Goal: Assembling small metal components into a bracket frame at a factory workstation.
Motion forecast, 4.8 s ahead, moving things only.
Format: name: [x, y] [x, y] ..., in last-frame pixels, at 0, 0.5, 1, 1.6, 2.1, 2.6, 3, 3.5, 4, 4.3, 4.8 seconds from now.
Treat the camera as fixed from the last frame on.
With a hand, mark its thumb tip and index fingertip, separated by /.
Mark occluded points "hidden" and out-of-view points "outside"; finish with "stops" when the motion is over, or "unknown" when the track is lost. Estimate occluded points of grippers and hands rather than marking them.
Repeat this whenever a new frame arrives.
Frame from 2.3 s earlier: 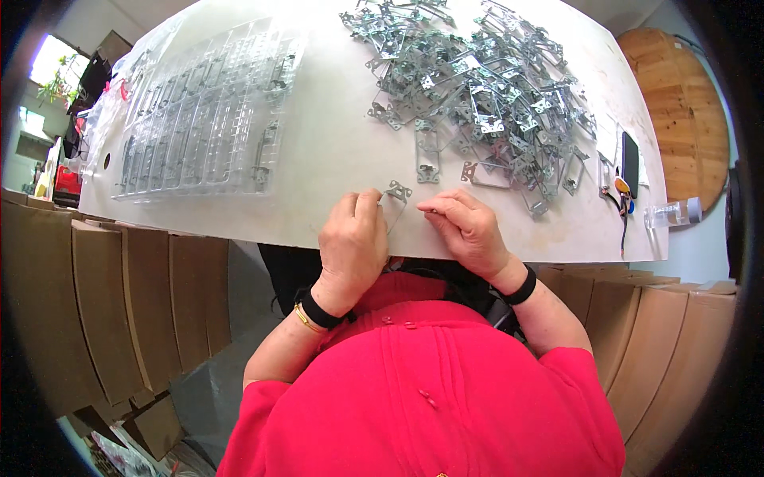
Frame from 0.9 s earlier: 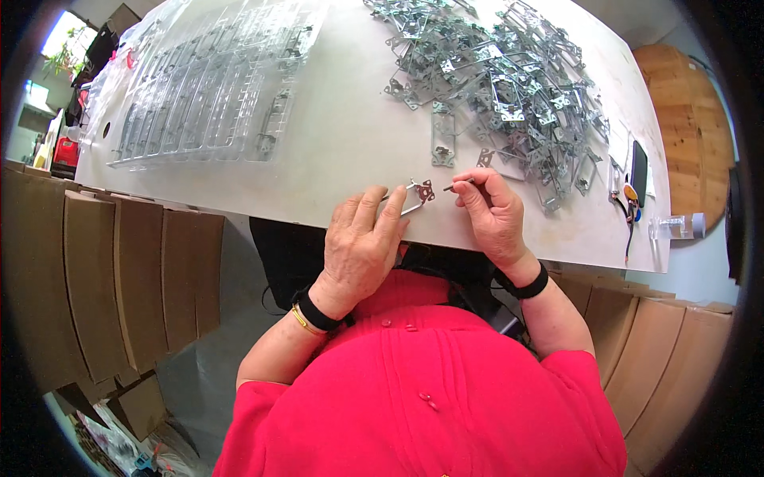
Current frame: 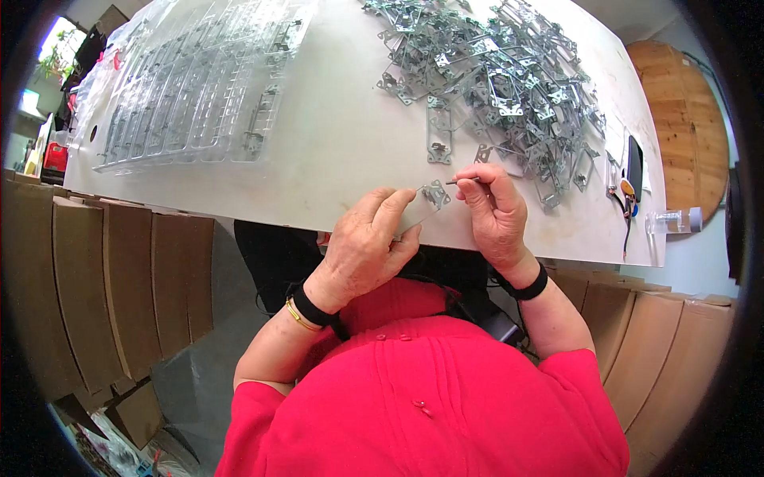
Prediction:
left hand: [411, 230]/[411, 191] [417, 228]/[420, 189] [415, 228]/[415, 191] [414, 229]/[416, 192] [415, 229]/[415, 191] [414, 229]/[414, 191] [413, 228]/[413, 190] [413, 228]/[413, 190] [411, 225]/[413, 188] [408, 217]/[402, 181] [408, 214]/[402, 180]

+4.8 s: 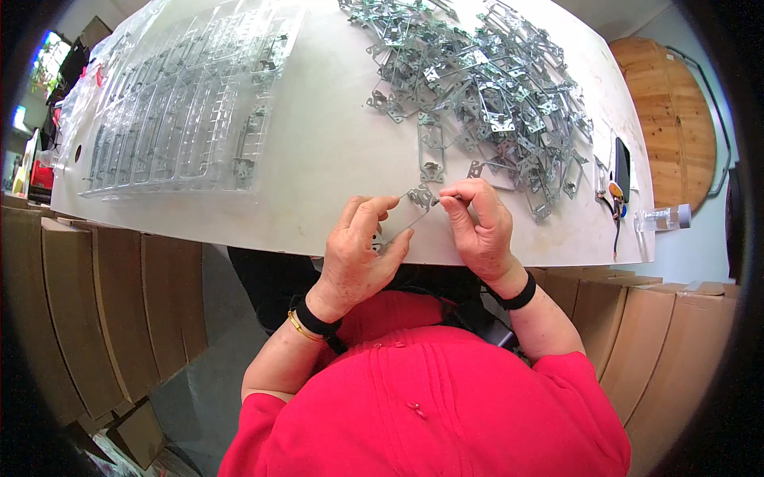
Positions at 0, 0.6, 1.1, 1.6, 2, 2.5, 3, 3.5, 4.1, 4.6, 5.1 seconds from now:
left hand: [403, 233]/[396, 200] [404, 233]/[397, 200] [402, 233]/[395, 200] [404, 234]/[395, 200] [403, 233]/[396, 201] [402, 234]/[396, 201] [403, 234]/[396, 201] [402, 232]/[396, 200] [403, 230]/[398, 198] [422, 220]/[420, 184] [426, 219]/[433, 209]
right hand: [443, 198]/[447, 192] [443, 198]/[448, 192] [440, 201]/[447, 195] [440, 202]/[445, 196] [439, 201]/[446, 195] [439, 202]/[444, 197] [446, 199]/[452, 193] [446, 196]/[447, 191] [438, 203]/[444, 195] [452, 197]/[455, 190] [462, 186]/[463, 184]

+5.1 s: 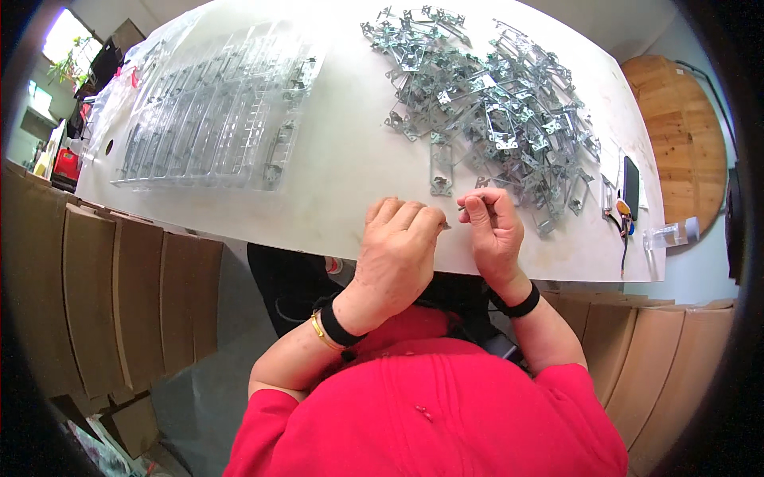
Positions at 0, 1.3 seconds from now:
rectangular metal bracket frame: [423, 223] [365, 198]
left hand: [433, 229]/[439, 219] [355, 218]/[346, 203]

